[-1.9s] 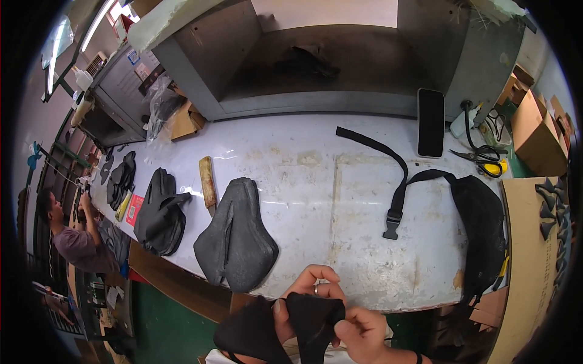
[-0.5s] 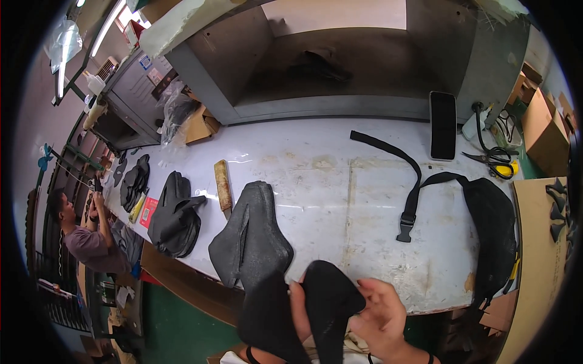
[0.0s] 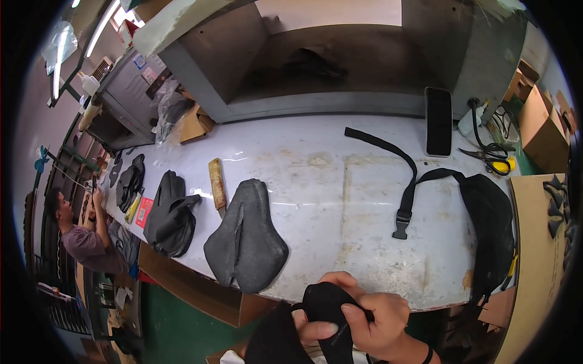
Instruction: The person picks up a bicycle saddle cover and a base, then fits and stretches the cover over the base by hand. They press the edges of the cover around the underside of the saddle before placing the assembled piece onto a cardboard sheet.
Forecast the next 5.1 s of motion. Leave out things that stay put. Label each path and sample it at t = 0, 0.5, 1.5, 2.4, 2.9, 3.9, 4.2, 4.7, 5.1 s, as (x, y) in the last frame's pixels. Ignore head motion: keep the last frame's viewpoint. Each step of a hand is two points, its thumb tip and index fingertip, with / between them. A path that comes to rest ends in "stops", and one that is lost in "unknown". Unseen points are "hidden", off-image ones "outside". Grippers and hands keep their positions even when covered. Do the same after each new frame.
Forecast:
black covered bicycle saddle: (308, 334) (320, 331) (315, 316) (295, 259) (300, 294) (344, 345) (336, 336) (347, 339) (332, 338)
left hand: (297, 306)/(354, 288) (340, 327)/(332, 306) (327, 330)/(339, 310) (331, 296)/(337, 273) (329, 308)/(328, 285) (346, 294)/(349, 310) (355, 306)/(353, 302) (355, 292)/(363, 296) (358, 295)/(358, 292)
right hand: (347, 304)/(357, 305) (364, 290)/(367, 300) (361, 327)/(357, 341) (387, 294)/(385, 276) (353, 309)/(366, 298) (361, 299)/(373, 277) (351, 302)/(363, 278) (370, 293)/(372, 308) (359, 303)/(363, 297)

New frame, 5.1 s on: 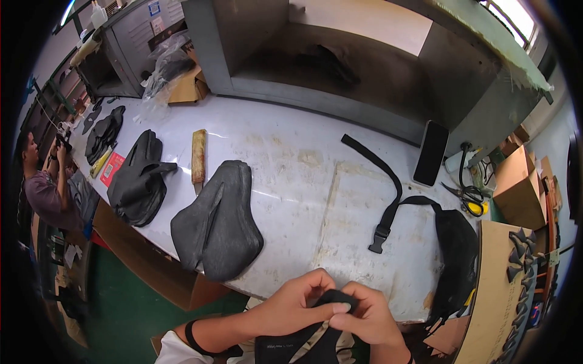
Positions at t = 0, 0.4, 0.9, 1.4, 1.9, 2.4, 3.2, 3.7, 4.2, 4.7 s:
black covered bicycle saddle: (310, 341) (314, 326) (303, 336) (303, 342) (329, 325) (395, 82) stops
black covered bicycle saddle: (328, 66) (328, 66) (328, 66) (328, 66) (328, 66) (328, 66) (349, 138) (320, 331) (330, 335) (332, 325)
left hand: (339, 301)/(336, 298) (293, 284)/(319, 306) (318, 313)/(322, 308) (312, 305)/(303, 317) (286, 293)/(309, 287) (299, 286)/(297, 278) (258, 275)/(265, 271) (330, 330)/(329, 318) (341, 328)/(336, 324) (333, 319)/(333, 313)
right hand: (339, 309)/(342, 304) (331, 293)/(334, 294) (331, 288)/(334, 291) (337, 291)/(338, 292) (373, 282)/(372, 265) (398, 108)/(400, 94) (415, 150)/(438, 138) (335, 322)/(341, 321) (338, 306)/(336, 314) (344, 305)/(341, 313)

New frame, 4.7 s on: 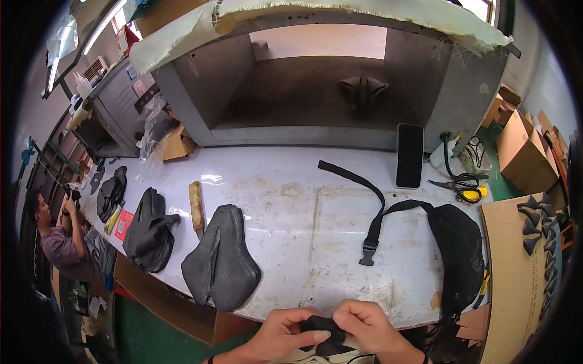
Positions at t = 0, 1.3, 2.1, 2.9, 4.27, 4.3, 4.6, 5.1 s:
black covered bicycle saddle: (324, 337) (309, 344) (303, 335) (312, 332) (285, 314) (285, 312) (287, 321) (303, 308)
left hand: (326, 332)/(325, 326) (308, 312)/(313, 305) (284, 296)/(291, 290) (304, 317)/(300, 327) (303, 320)/(299, 317) (306, 320)/(300, 314) (280, 304)/(285, 308) (326, 343)/(341, 342)
right hand: (338, 318)/(337, 326) (315, 345)/(310, 341) outside (324, 333)/(323, 322) (314, 333)/(308, 310) (312, 332)/(305, 307) (315, 332)/(299, 314) (318, 316)/(311, 301)

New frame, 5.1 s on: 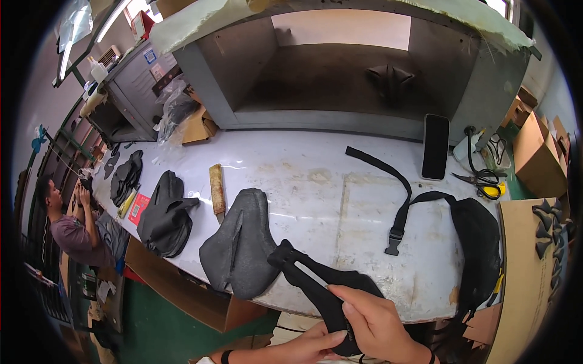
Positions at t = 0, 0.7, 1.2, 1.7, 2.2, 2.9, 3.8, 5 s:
black covered bicycle saddle: (332, 296) (302, 302) (294, 328) (296, 333) (292, 326) (306, 320) (333, 316) (365, 310)
left hand: (349, 333)/(364, 333) (341, 319)/(337, 297) (319, 339)/(323, 318) (324, 340)/(324, 326) (327, 326)/(321, 317) (331, 307)/(336, 303) (287, 285)/(315, 284) (343, 306)/(338, 312)
right hand: (347, 304)/(339, 289) (348, 312)/(368, 272) (341, 314)/(350, 320) (340, 323)/(341, 331) (360, 301)/(346, 316) (354, 309)/(357, 324) (390, 310)/(381, 317) (352, 325)/(357, 295)

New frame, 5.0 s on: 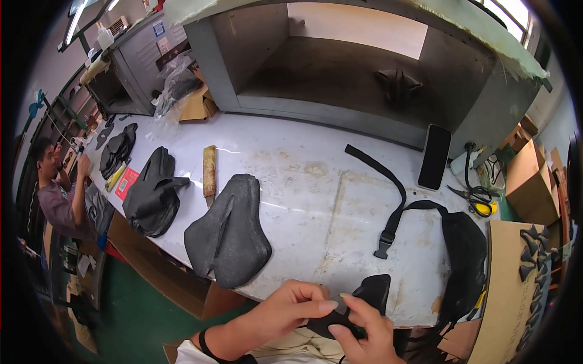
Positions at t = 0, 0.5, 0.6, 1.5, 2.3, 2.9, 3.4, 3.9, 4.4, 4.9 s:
black covered bicycle saddle: (353, 311) (351, 312) (354, 311) (343, 322) (378, 309) (382, 297) (390, 302) (319, 240) (182, 273) hidden
left hand: (331, 305)/(326, 311) (327, 304)/(328, 306) (331, 306)/(329, 304) (338, 296)/(337, 307) (362, 284)/(363, 308) (383, 316)/(376, 292) (340, 290)/(352, 300) (282, 273)/(313, 293) (271, 272)/(280, 286) (295, 278)/(294, 290)
right hand: (339, 325)/(348, 296) (344, 320)/(345, 303) (345, 321)/(346, 303) (356, 322)/(362, 276) (393, 301)/(424, 263) (401, 285)/(410, 260) (462, 278)/(436, 275) (323, 324)/(331, 296) (251, 326)/(249, 306) (499, 334)/(499, 331)

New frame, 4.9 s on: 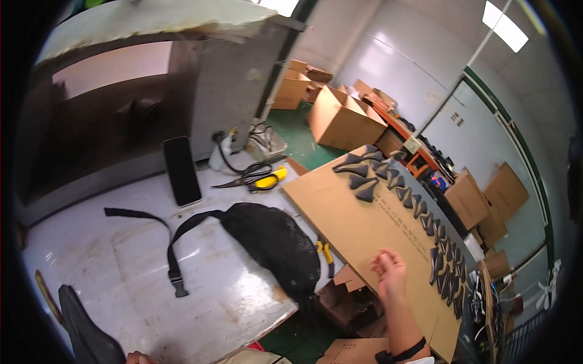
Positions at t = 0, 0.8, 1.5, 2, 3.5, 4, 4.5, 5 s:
black split saddle base: hidden (437, 255) (211, 348) (180, 340) (171, 343) (171, 343) (171, 343) hidden
flat black saddle cover with gray underside: (88, 332) (88, 332) (88, 332) (92, 346) hidden outside (181, 348) (182, 348)
left hand: (141, 358)/outside (147, 359)/outside (160, 339)/(169, 337) outside unknown
right hand: (384, 257)/(381, 255) (451, 256)/(444, 264) (270, 332)/(273, 341) (225, 320)/(227, 314) outside outside/(266, 361) (237, 331)/(252, 330) (238, 330)/(252, 331)

